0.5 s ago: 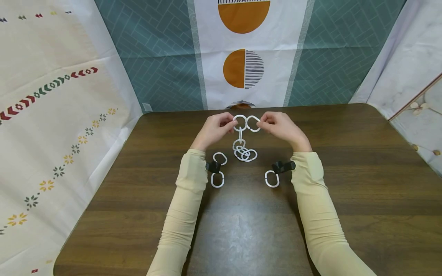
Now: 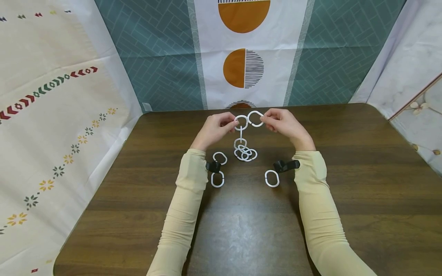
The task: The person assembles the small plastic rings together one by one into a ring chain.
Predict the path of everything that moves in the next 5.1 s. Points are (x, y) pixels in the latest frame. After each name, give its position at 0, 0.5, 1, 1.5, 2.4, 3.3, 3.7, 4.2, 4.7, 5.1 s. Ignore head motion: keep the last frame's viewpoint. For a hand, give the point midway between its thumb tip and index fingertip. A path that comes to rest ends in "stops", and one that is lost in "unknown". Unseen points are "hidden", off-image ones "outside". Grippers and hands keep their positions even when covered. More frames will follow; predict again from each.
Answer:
white plastic ring chain: (242, 143) (243, 143) (244, 143) (243, 144) (248, 150) (242, 145) (243, 145) stops
white plastic ring: (256, 119) (250, 120) (247, 123) (253, 126) (249, 132) (240, 120) (241, 120) (241, 121) (242, 125) (244, 127)
white plastic ring: (272, 179) (272, 179) (272, 179) (272, 179) (272, 179) (271, 179) (266, 165) (259, 134) stops
left hand: (236, 124) (239, 126) (239, 126) (238, 126) (244, 130) (235, 120) (235, 120) (235, 122) (237, 125) (239, 126)
right hand: (261, 121) (256, 122) (252, 125) (256, 123) (249, 125) (273, 173) (270, 160) (263, 133) (261, 129) (259, 129)

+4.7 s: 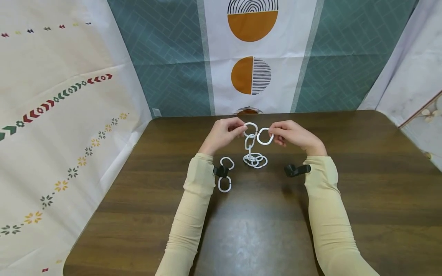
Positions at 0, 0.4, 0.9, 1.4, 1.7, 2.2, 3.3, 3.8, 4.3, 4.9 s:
white plastic ring chain: (251, 153) (252, 153) (252, 152) (253, 151) (254, 152) (256, 150) (247, 144) (249, 150) (248, 147) (254, 157)
white plastic ring: (250, 130) (252, 132) (250, 132) (252, 130) (255, 132) (255, 135) (246, 140) (245, 139) (244, 140) hidden
white plastic ring: (265, 136) (265, 136) (263, 137) (264, 134) (262, 131) (260, 123) (246, 131) stops
white plastic ring: (224, 184) (224, 184) (224, 184) (224, 184) (224, 184) (224, 184) (224, 184) (227, 181) (231, 175) (247, 151)
right hand: (269, 134) (267, 134) (264, 135) (265, 131) (263, 127) (263, 127) (234, 169) (234, 181) (235, 174) (246, 146)

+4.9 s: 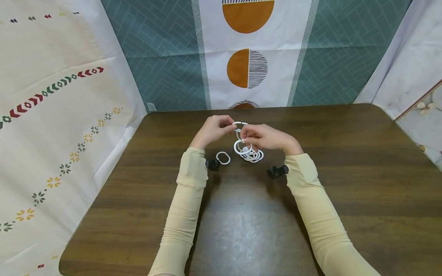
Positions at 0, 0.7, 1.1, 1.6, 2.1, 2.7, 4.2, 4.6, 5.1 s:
white plastic ring: (240, 126) (246, 133) (249, 133) (251, 134) (249, 133) (246, 135) (245, 133) hidden hidden
white plastic ring: (242, 146) (259, 137) (258, 137) (257, 132) (254, 122) (245, 124) (243, 124) (243, 126) (247, 131)
white plastic ring: (223, 158) (223, 158) (223, 158) (223, 158) (223, 158) (223, 158) (236, 157) (254, 133) (259, 134)
left hand: (234, 127) (240, 130) (243, 131) (246, 132) (244, 128) (237, 125) (235, 124) (236, 126) (240, 130)
right hand: (242, 141) (255, 127) (254, 126) (253, 123) (256, 116) (254, 124) (239, 151) (255, 127) (258, 125)

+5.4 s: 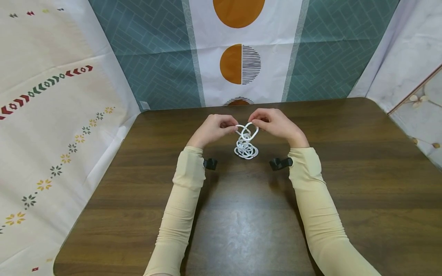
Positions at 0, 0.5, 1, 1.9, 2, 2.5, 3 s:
white plastic ring chain: (245, 146) (244, 145) (239, 143) (241, 133) (241, 134) (267, 137) (264, 139)
white plastic ring: (242, 130) (239, 132) (228, 124) (204, 113) (205, 114) (223, 127) (223, 132)
white plastic ring: (250, 131) (243, 122) (227, 109) (197, 100) (198, 102) (216, 118) (214, 126)
left hand: (236, 128) (235, 121) (219, 109) (190, 101) (191, 103) (210, 118) (208, 126)
right hand: (250, 122) (247, 118) (249, 130) (282, 145) (288, 144) (318, 120) (315, 117)

